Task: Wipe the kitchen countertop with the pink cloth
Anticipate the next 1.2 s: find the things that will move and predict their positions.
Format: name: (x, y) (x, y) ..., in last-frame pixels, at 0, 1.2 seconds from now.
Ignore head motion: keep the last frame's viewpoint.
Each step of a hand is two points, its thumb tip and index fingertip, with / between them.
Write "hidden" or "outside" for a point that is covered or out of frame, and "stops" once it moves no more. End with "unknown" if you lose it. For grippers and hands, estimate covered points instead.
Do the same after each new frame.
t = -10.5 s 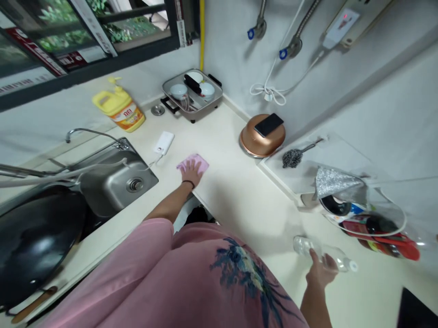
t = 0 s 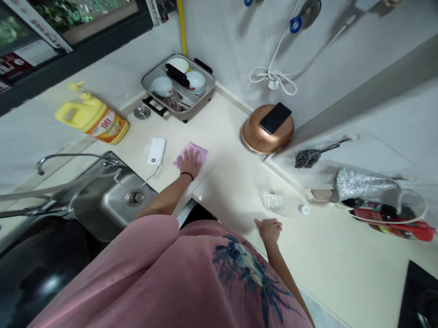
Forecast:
pink cloth: (191, 159) (174, 180)
left hand: (199, 161)/(197, 153) (184, 182)/(180, 172)

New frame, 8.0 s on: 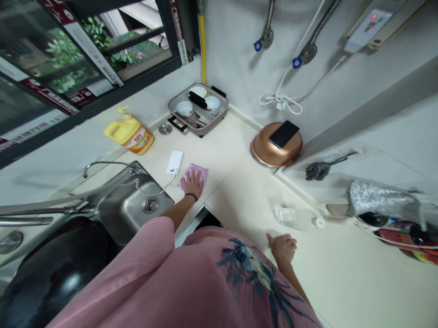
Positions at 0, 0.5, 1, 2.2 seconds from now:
pink cloth: (193, 179) (236, 189) (203, 161) (193, 183)
left hand: (201, 181)/(198, 172) (240, 198)/(244, 190) (209, 163)/(209, 156) (202, 188)/(202, 178)
right hand: (268, 232)/(291, 236) (268, 232)/(290, 235) (267, 231)/(290, 236) (281, 219)/(303, 223)

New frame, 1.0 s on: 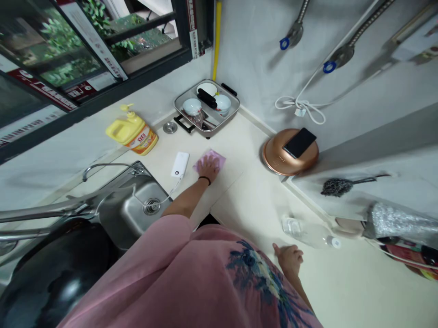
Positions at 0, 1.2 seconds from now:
pink cloth: (209, 164) (199, 188)
left hand: (216, 167)/(216, 159) (208, 193)/(207, 182)
right hand: (274, 241)/(297, 247) (289, 231)/(311, 235)

